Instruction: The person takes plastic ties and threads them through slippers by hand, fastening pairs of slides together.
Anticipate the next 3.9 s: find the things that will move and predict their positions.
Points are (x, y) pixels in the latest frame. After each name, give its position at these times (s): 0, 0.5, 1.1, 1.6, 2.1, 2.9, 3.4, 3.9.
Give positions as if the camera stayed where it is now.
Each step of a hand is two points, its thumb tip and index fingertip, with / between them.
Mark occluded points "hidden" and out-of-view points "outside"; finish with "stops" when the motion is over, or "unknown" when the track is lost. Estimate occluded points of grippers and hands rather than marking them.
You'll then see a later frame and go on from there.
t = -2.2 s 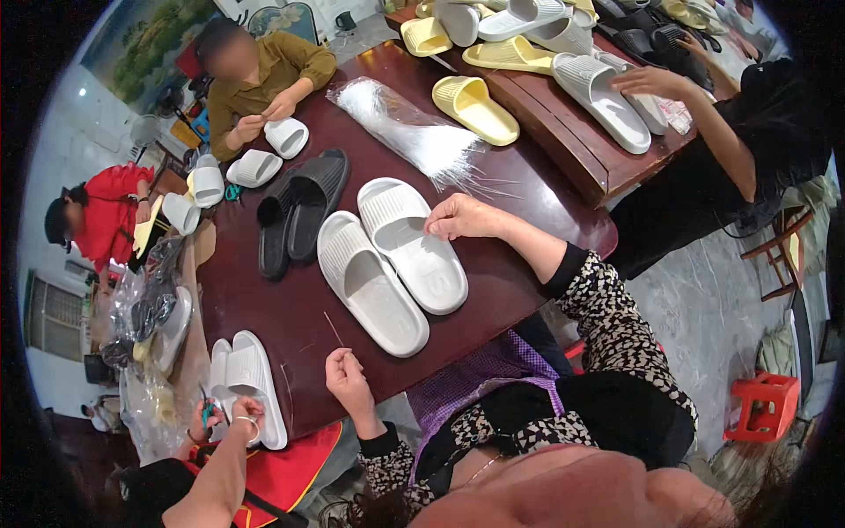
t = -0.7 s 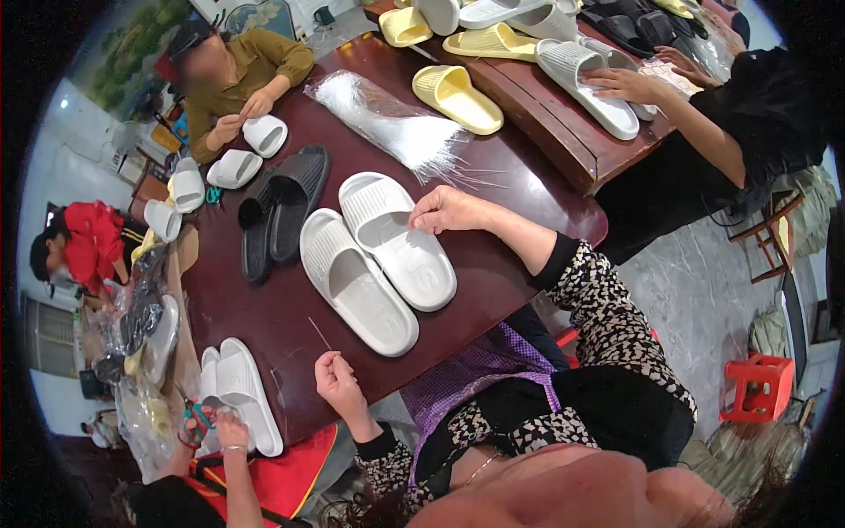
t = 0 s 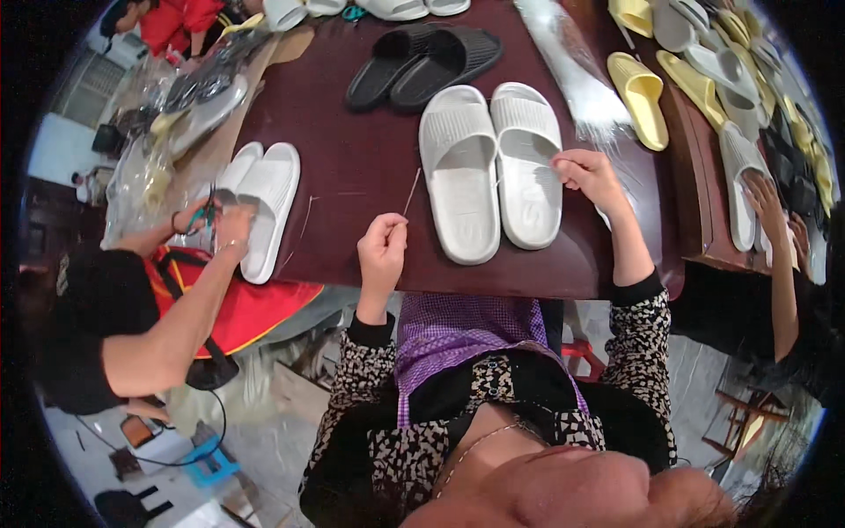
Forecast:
pair of light gray slides: (492, 169) (498, 170) (504, 164) (518, 171) (593, 142) (667, 155) (666, 153) (682, 155)
clear plastic tie with needle: (411, 195) (421, 202) (410, 198) (408, 193) (383, 179) (368, 187) (386, 184) (417, 177)
left hand: (399, 225)/(402, 222) (409, 227)/(411, 226) (408, 227)/(411, 225) (407, 221)/(411, 220) (382, 205)/(385, 204) (370, 210)/(373, 208) (376, 210)/(378, 207) (404, 208)/(408, 208)
right hand: (561, 164)/(554, 164) (507, 176)/(490, 153) (497, 166)/(495, 152) (510, 167)/(517, 166) (597, 153)/(602, 151) (691, 156)/(690, 156) (673, 142)/(672, 135) (432, 192)/(424, 184)

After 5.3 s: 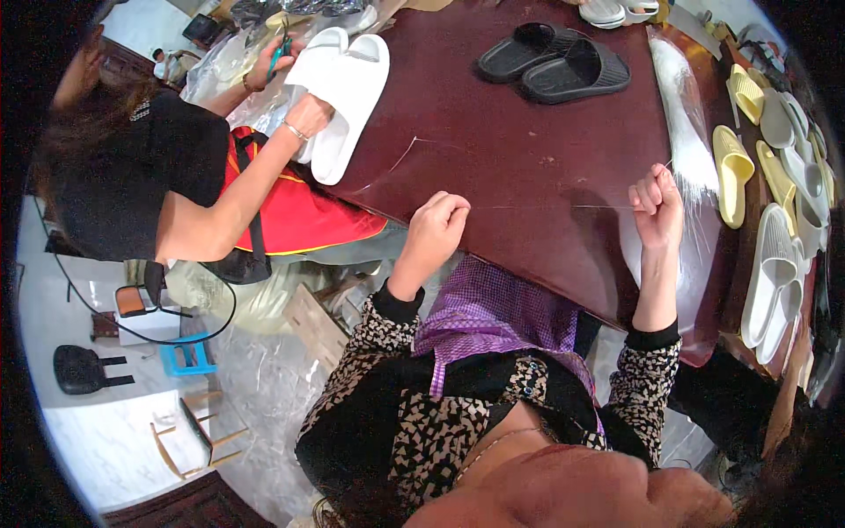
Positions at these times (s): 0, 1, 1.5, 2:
clear plastic tie with needle: (581, 206) (563, 213) (571, 212) (598, 220)
right hand: (666, 171)/(654, 170) (644, 174)/(633, 177) stops

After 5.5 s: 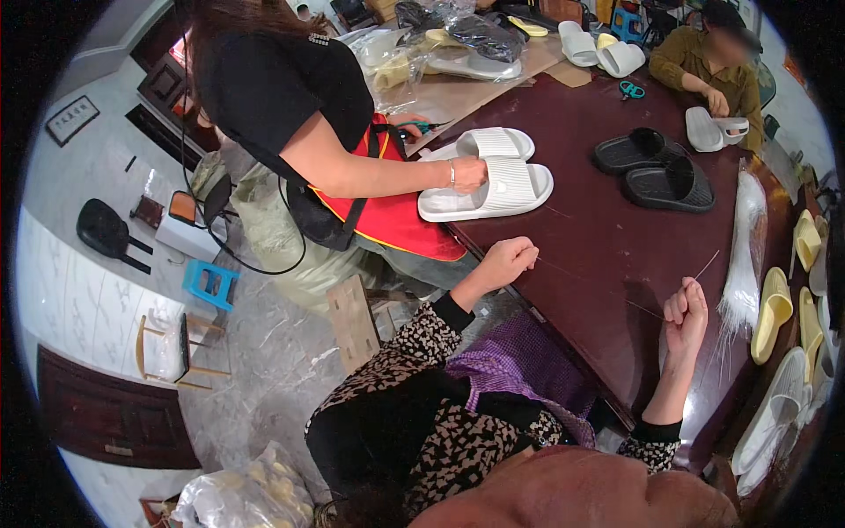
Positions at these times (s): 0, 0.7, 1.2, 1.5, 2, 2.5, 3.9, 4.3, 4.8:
pair of light gray slides: (486, 174) (486, 174) (486, 174) (486, 174) (486, 174) (486, 174) (628, 241) (638, 278) (651, 286)
clear plastic tie with needle: (636, 306) (704, 272) (706, 268) (706, 269) (706, 269) (710, 273) (706, 272) (711, 272) (715, 276)
left hand: (535, 252)/(531, 261) (533, 251)/(536, 256) (529, 250)/(530, 249) (515, 240)/(516, 235) (529, 247)/(530, 241) (527, 243)/(531, 231) (629, 254)/(634, 232) (643, 284)/(647, 261) (643, 291)/(651, 275)

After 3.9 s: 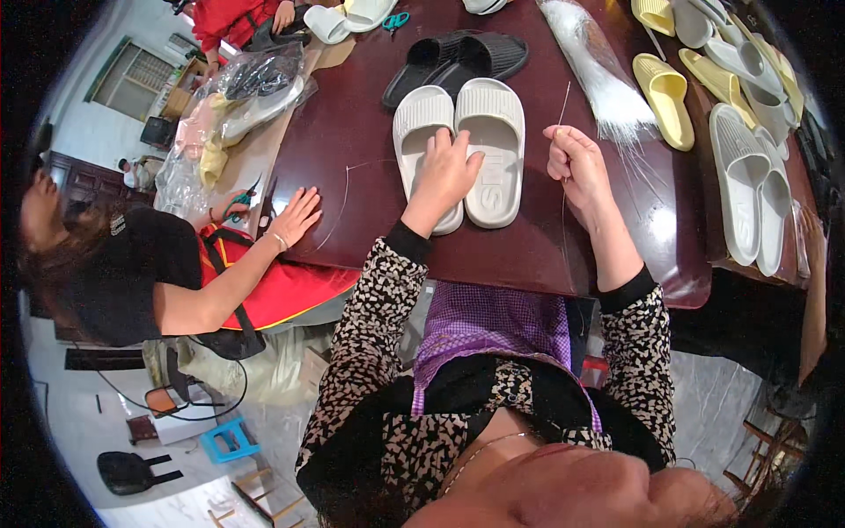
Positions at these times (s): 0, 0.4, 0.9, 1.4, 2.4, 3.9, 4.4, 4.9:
pair of light gray slides: (459, 150) (497, 173) (514, 170) (518, 171) (518, 171) (595, 138) (701, 161) (718, 143)
clear plastic tie with needle: (562, 112) (568, 108) (574, 108) (568, 106) (557, 112) hidden (387, 211) (396, 204)
bent clear plastic tie: (347, 169) (347, 169) (347, 169) (370, 165) hidden hidden hidden hidden
left hand: (478, 157)/(467, 135) (512, 172)/(500, 149) (511, 180)/(507, 160) (368, 173)/(364, 166) (401, 287)/(399, 278) unknown
right hand: (558, 132)/(548, 134) (564, 128)/(554, 131) (571, 127)/(561, 129) (563, 132)/(553, 134) (553, 144)/(544, 144) (598, 132)/(602, 132) (732, 136)/(733, 133) (734, 128)/(732, 119)

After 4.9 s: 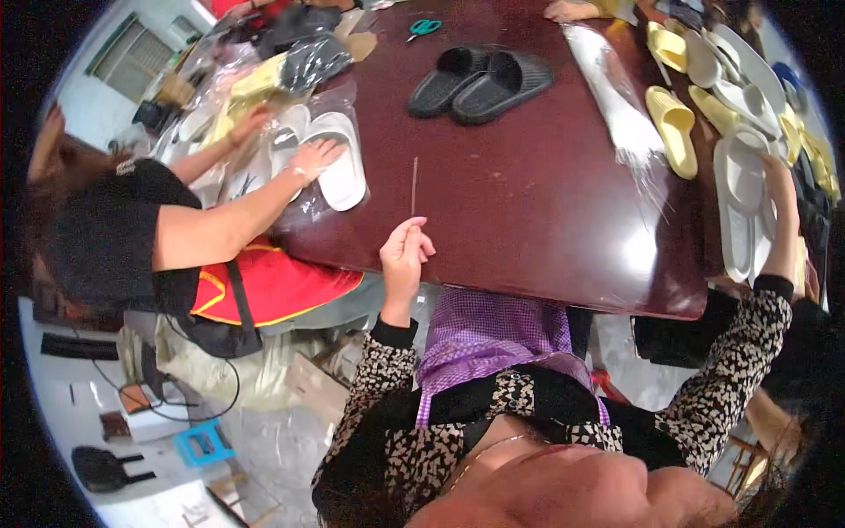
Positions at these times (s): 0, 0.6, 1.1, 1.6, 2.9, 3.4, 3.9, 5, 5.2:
pair of light gray slides: (745, 174) (724, 162) (733, 163) stops
clear plastic tie with needle: (413, 194) (417, 195) (505, 204) (522, 164) (537, 172) (539, 175) (536, 175) (525, 212) (524, 217)
left hand: (412, 228)/(421, 221) (418, 228)/(427, 222) (486, 236)/(495, 235) (526, 215)/(530, 224) (462, 137)/(468, 150) (440, 135)/(453, 136) (428, 127)/(465, 123) (483, 152)/(494, 147) (488, 159)/(497, 153)
right hand: (762, 160)/(759, 151) (746, 149)/(743, 136) (512, 220)/(504, 213) (528, 185)/(521, 190) (583, 154)/(576, 157) (575, 156)/(571, 158) (574, 158)/(569, 159) (559, 163)/(556, 167) (555, 166)/(552, 170)

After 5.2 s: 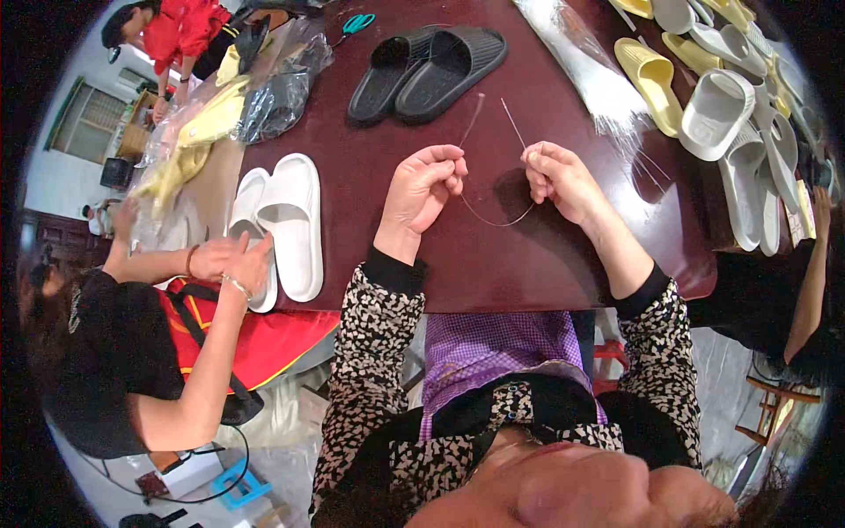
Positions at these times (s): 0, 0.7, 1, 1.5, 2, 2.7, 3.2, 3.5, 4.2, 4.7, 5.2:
clear plastic tie with needle: (502, 223) (523, 228) (518, 231) (521, 177) (509, 199) (505, 192) (508, 173) (525, 236) (511, 244) (507, 215) (518, 211)
light gray slide, left foot: (253, 231) (253, 231) (253, 231) (253, 231) (253, 231) (253, 231) (253, 231) (253, 231) (253, 231) (379, 134) (407, 155)
light gray slide, right foot: (296, 226) (296, 226) (296, 226) (296, 226) (296, 226) (296, 226) (296, 226) (296, 226) (296, 226) (296, 226) (473, 171)
left hand: (448, 163)/(457, 153) (486, 189)/(498, 187) (489, 190)/(499, 188) (485, 178)/(493, 172) (479, 173)/(487, 170) (499, 171)/(504, 175) (502, 178)/(501, 181) (494, 175)/(492, 179) (446, 218)/(450, 219) (394, 180)/(395, 181) (428, 165)/(429, 167)
right hand: (529, 154)/(527, 159) (529, 153)/(517, 156) (532, 150)/(525, 158) (535, 147)/(528, 154) (532, 148)/(525, 157) (516, 158)/(514, 169) (516, 149)/(508, 159) (526, 144)/(517, 152) (511, 166)/(511, 175) (510, 156)/(509, 166) (521, 140)/(518, 147)

